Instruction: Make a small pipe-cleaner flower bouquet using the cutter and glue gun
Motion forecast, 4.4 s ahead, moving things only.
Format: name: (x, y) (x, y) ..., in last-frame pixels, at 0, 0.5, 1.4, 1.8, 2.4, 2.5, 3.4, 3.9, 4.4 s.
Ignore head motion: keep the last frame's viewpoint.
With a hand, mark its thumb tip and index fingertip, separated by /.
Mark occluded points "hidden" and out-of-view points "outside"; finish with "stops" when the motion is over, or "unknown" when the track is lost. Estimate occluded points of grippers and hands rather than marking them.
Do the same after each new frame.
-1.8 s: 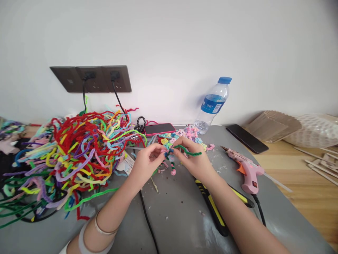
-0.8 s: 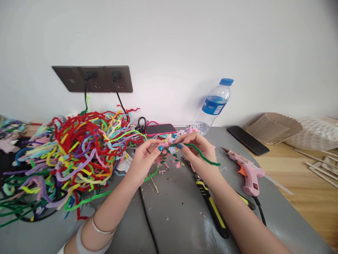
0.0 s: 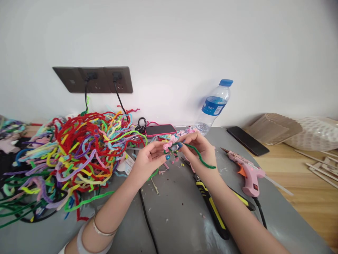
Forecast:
left hand: (170, 155)/(168, 146) (169, 153)/(166, 147) (168, 152)/(163, 145) (165, 150)/(162, 145) (165, 149)/(164, 143) stops
right hand: (181, 145)/(186, 146) (176, 148)/(182, 150) (175, 145)/(177, 148) (173, 150)/(178, 153) (170, 152)/(173, 156) (170, 153)/(174, 157) (172, 151)/(175, 155) (173, 149)/(177, 152) (170, 154)/(175, 158)

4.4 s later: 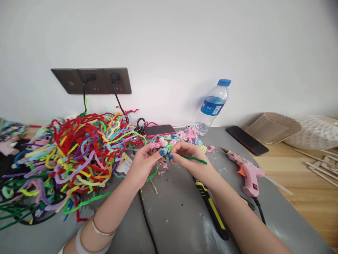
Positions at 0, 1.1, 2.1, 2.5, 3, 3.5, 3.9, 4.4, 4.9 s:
pipe-cleaner flower bouquet with green stem: (165, 148) (169, 146) (166, 148) (167, 150) (169, 151) (173, 154) (166, 149) (166, 148) (170, 153)
left hand: (166, 151)/(164, 148) (160, 143)/(163, 153) (165, 150)/(167, 150) (170, 157)/(168, 157) (171, 163)/(173, 160) (175, 169)/(172, 165) (168, 154)/(165, 149) (164, 151)/(163, 145) (170, 166)/(171, 163)
right hand: (169, 155)/(173, 159) (182, 147)/(179, 152) (174, 149)/(174, 151) (174, 150)/(172, 151) (171, 151)/(175, 155) (180, 149)/(182, 151) (179, 148)/(178, 148) (174, 152)/(172, 154) (176, 149)/(175, 151)

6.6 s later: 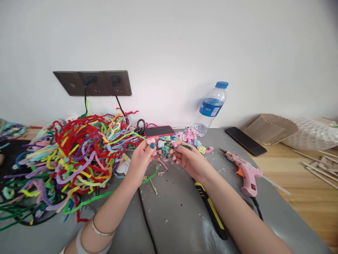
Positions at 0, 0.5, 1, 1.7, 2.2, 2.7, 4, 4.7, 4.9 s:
pipe-cleaner flower bouquet with green stem: (164, 147) (165, 144) (164, 144) (164, 147) (167, 155) (168, 154) (172, 150) (167, 146) (167, 147)
left hand: (156, 143)/(159, 139) (149, 139)/(155, 138) (161, 147)/(159, 141) (159, 147)/(159, 145) (164, 153)/(164, 154) (167, 157)/(166, 159) (168, 160)/(167, 150) (157, 151)/(161, 152) (159, 152)/(164, 151)
right hand: (173, 145)/(175, 147) (174, 143)/(176, 145) (171, 144)/(174, 146) (169, 152)/(166, 152) (170, 152)/(170, 153) (172, 149)/(173, 151) (181, 142)/(181, 143) (178, 145)/(173, 144) (172, 147)/(170, 148)

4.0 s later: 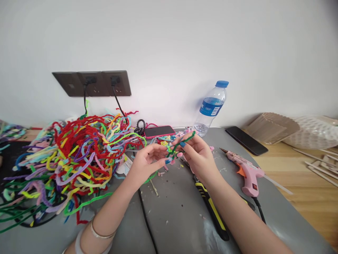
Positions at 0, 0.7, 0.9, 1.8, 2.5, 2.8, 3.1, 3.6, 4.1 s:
pipe-cleaner flower bouquet with green stem: (172, 150) (167, 146) (167, 147) (164, 146) (164, 146) (164, 146) (165, 148) stops
left hand: (169, 161)/(167, 150) (157, 151)/(161, 152) (159, 152)/(164, 152) (163, 151)/(161, 146) (164, 151)/(162, 148) (163, 151)/(164, 148) (164, 155)/(167, 152) (165, 155)/(166, 151) (164, 154)/(165, 150)
right hand: (181, 142)/(181, 143) (178, 145)/(173, 144) (173, 147)/(170, 149) (171, 151)/(172, 151) (169, 150)/(173, 153) (174, 148)/(172, 148) (174, 148)/(173, 150) (174, 149)/(171, 147) (174, 147)/(175, 145)

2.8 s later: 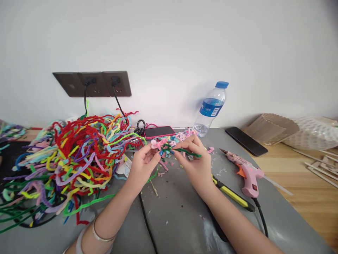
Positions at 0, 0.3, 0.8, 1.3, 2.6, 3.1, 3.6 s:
black and yellow cutter pliers: (218, 186) (218, 186) (218, 186) (218, 186) (218, 186) (218, 186) (205, 193)
right hand: (174, 148)/(172, 149) (174, 149)/(173, 150) (174, 149)/(172, 147) (174, 147)/(175, 145) (176, 146)/(177, 144) (191, 140)/(190, 135) (204, 196)/(214, 189)

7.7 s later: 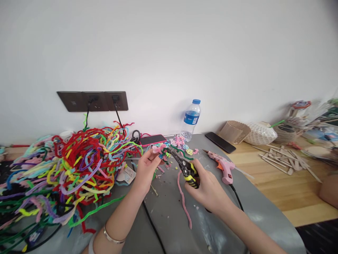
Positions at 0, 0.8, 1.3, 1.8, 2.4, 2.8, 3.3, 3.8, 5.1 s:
black and yellow cutter pliers: (187, 170) (191, 168) (197, 162) stops
left hand: (163, 154)/(163, 150) (162, 154)/(159, 151) (162, 153)/(162, 151) (160, 153)/(159, 154) (159, 156)/(158, 157) (157, 156)/(157, 157) (155, 156)/(157, 158) (155, 155)/(157, 157) (158, 153)/(157, 154)
right hand: (189, 181)/(191, 175) (189, 172)/(191, 162) (173, 145)/(167, 145) (165, 147)/(165, 150) (163, 152)/(163, 152) (163, 153)/(161, 153) (161, 154)/(164, 156) (161, 151)/(165, 155) (165, 147)/(162, 147)

